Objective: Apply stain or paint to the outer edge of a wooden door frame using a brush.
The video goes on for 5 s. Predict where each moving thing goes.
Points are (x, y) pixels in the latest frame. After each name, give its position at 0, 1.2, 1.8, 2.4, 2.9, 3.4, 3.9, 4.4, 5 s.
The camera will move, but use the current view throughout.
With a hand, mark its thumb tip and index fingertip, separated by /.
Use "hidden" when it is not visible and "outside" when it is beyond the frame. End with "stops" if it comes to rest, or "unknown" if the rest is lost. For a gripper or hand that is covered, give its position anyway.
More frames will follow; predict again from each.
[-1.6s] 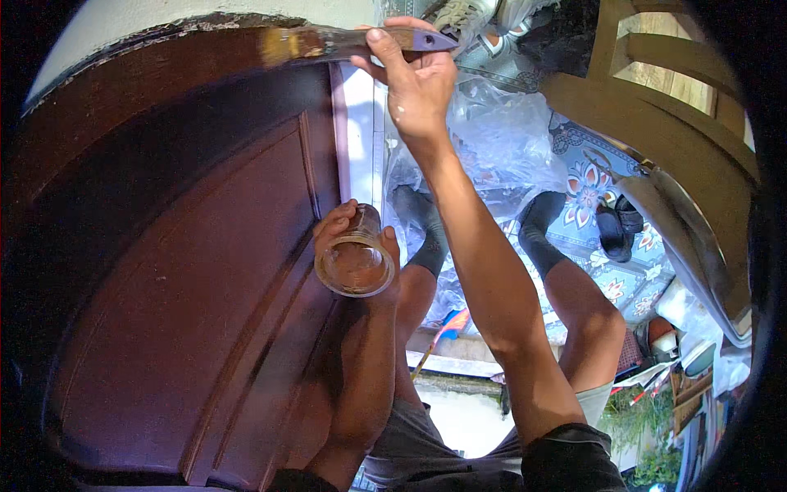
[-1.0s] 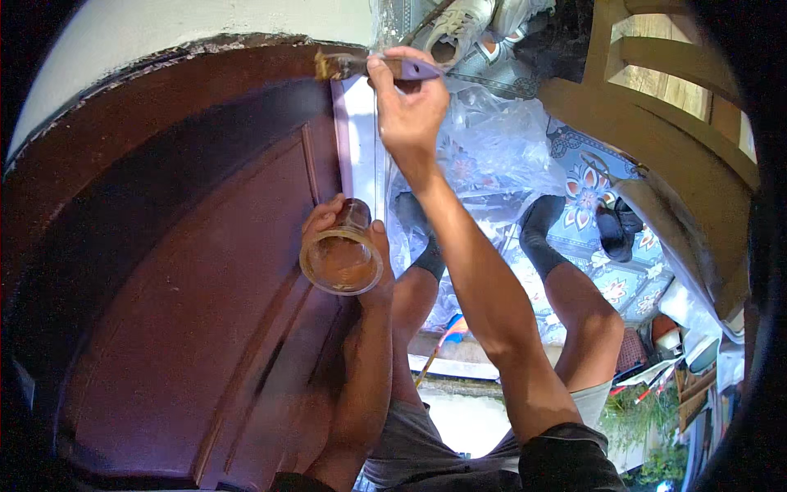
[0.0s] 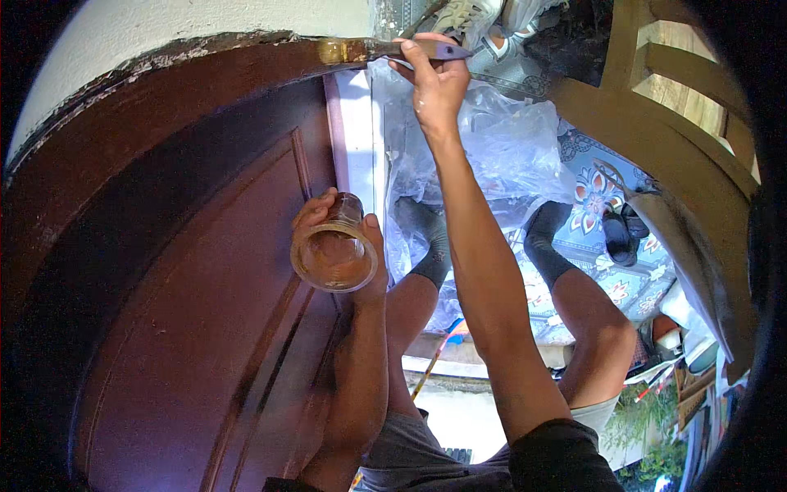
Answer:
paintbrush with purple handle: (391, 50) (497, 182) (412, 51) (392, 65) (400, 58) (399, 43) (406, 51) (393, 62) (391, 56)
clear plastic cup of stain: (336, 246) hidden (339, 237) (344, 235) (346, 229) (339, 229) (339, 225) stops
translucent plastic drop sheet: (494, 154) (474, 161) (495, 155) stops
right hand: (409, 45)/(419, 38) (486, 164)/(485, 160) (420, 45)/(432, 41) (402, 59)/(411, 55) (418, 51)/(428, 49) (398, 36)/(412, 33) (411, 48)/(423, 46) (399, 58)/(407, 57) (390, 53)/(400, 50)

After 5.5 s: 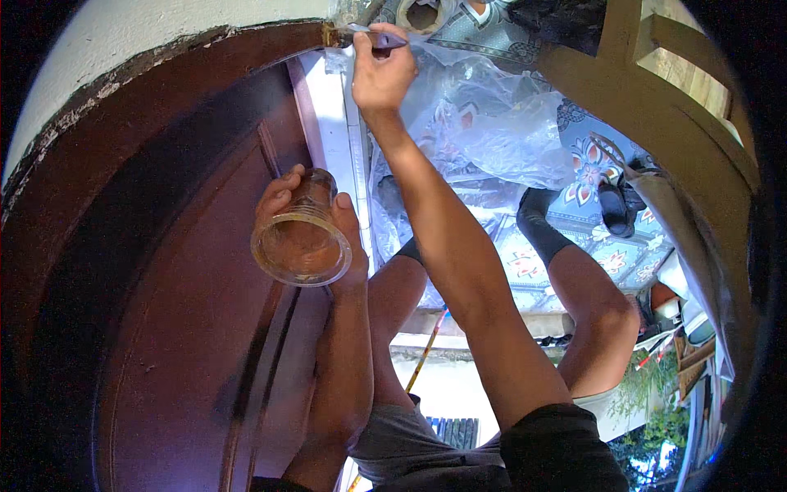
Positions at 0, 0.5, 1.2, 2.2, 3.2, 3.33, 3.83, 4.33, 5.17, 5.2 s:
paintbrush with purple handle: (363, 38) (350, 44) (435, 118) (363, 34) (378, 29) (365, 25) (351, 35) (373, 93) (388, 186) (378, 185)
clear plastic cup of stain: (303, 234) (297, 240) (279, 248) (286, 256) (293, 257) (293, 258) (296, 255) (284, 262) hidden hidden
translucent plastic drop sheet: (480, 133) (480, 133) (463, 129) (481, 133) stops
left hand: (345, 193)/(286, 193) (333, 194)/(274, 199) (305, 205)/(256, 211) (316, 213)/(265, 216) (321, 214)/(268, 217) (323, 214)/(271, 216) (326, 209)/(272, 215) (315, 218)/(263, 222) unknown
right hand: (363, 33)/(373, 30) (355, 38)/(366, 34) (424, 102)/(422, 86) (366, 29)/(371, 25) (380, 24)/(387, 24) (374, 16)/(379, 16) (356, 28)/(362, 22) (399, 100)/(392, 101) (396, 204)/(381, 199) (393, 202)/(376, 199)

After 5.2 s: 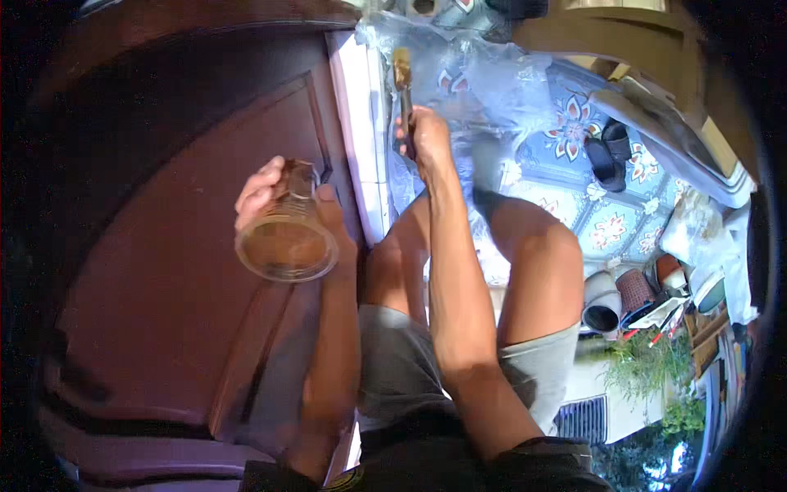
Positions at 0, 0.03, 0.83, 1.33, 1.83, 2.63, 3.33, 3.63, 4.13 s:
paintbrush with purple handle: (406, 101) (398, 101) (379, 100) (367, 94) (363, 57) (347, 59) (350, 56) (358, 48) (348, 54)
clear plastic cup of stain: hidden hidden (270, 204) (236, 216) (299, 122) (307, 130) (287, 153) (275, 156) (246, 159)
right hand: (412, 113)/(400, 112) (409, 112)/(397, 113) (379, 106)/(377, 112) (367, 98)/(367, 106) (364, 61)/(362, 59) (347, 55)/(346, 49) (360, 62)/(356, 58) (359, 51)/(351, 52) (353, 59)/(342, 54)

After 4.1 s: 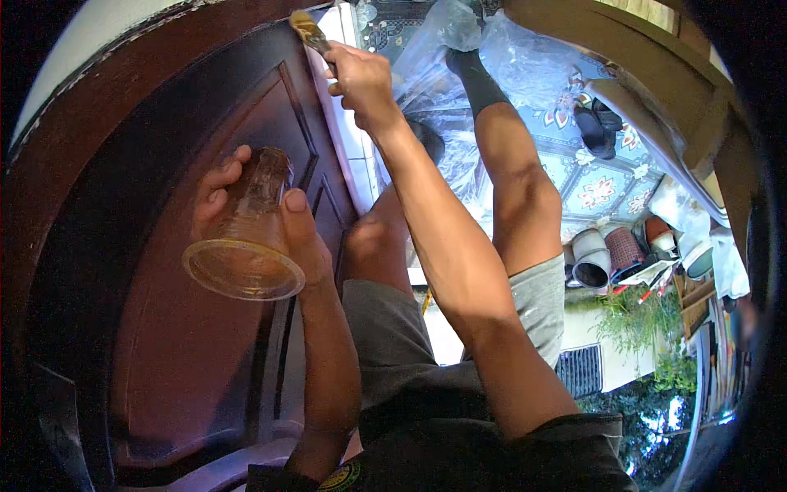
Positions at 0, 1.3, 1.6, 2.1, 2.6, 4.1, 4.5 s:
paintbrush with purple handle: (326, 52) (295, 99) (217, 54) (274, 52) (59, 213) (276, 30) (290, 3)
clear plastic cup of stain: (250, 234) (189, 425) (196, 439) (199, 461) (238, 428) (245, 443) (253, 431)
left hand: (292, 190)/(208, 194) (221, 392)/(131, 375) (242, 409)/(146, 399) (224, 435)/(149, 429) (269, 406)/(198, 396) (281, 418)/(196, 414) (282, 411)/(184, 400)
right hand: (332, 58)/(319, 51) (338, 136)/(323, 105) (309, 70)/(280, 19) (332, 69)/(322, 31) (99, 166)/(131, 137) (313, 39)/(326, 14) (322, 13)/outside

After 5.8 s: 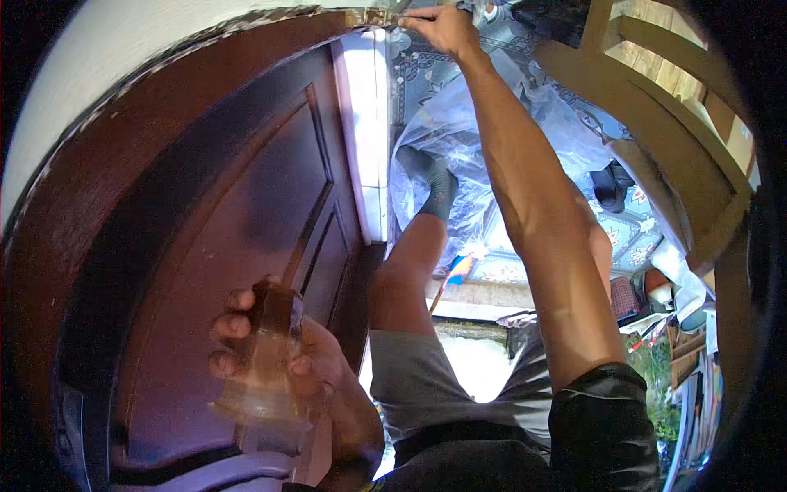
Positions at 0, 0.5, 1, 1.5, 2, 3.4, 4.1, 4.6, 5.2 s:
paintbrush with purple handle: (389, 20) (402, 26) (397, 31) (358, 78) (347, 136) outside outside outside outside
clear plastic cup of stain: (264, 359) (274, 303) (276, 299) (253, 419) (288, 479) (431, 416) (384, 431) (362, 459) outside
left hand: (306, 372)/(225, 359) (311, 303)/(238, 297) (311, 301)/(240, 287) (296, 405)/(203, 408) (339, 457)/(254, 458) (444, 414)/(420, 407) (393, 428)/(364, 426) (357, 462)/(344, 455) outside
right hand: (407, 20)/(411, 18) (408, 31)/(422, 35) (402, 40)/(408, 32) (379, 90)/(382, 83) (388, 154)/(392, 146) outside unknown

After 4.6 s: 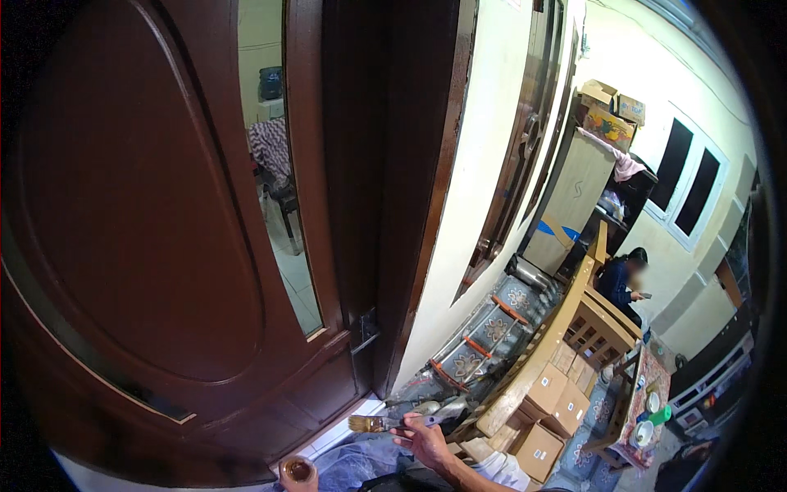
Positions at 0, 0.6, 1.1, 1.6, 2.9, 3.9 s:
paintbrush with purple handle: (391, 424) (327, 472) (332, 474) (328, 469) (333, 474) hidden
clear plastic cup of stain: (296, 472) (315, 471) (316, 474) (314, 473) (326, 475) hidden
left hand: (310, 462)/(301, 457) (337, 473)/(326, 458) (333, 477)/(323, 462) (331, 470)/(319, 455) (337, 480)/(319, 461) outside/(316, 483)
right hand: (410, 422)/(407, 417) (340, 473)/(336, 462) (333, 484)/(331, 472) (330, 476)/(324, 465) (337, 476)/(334, 467) outside

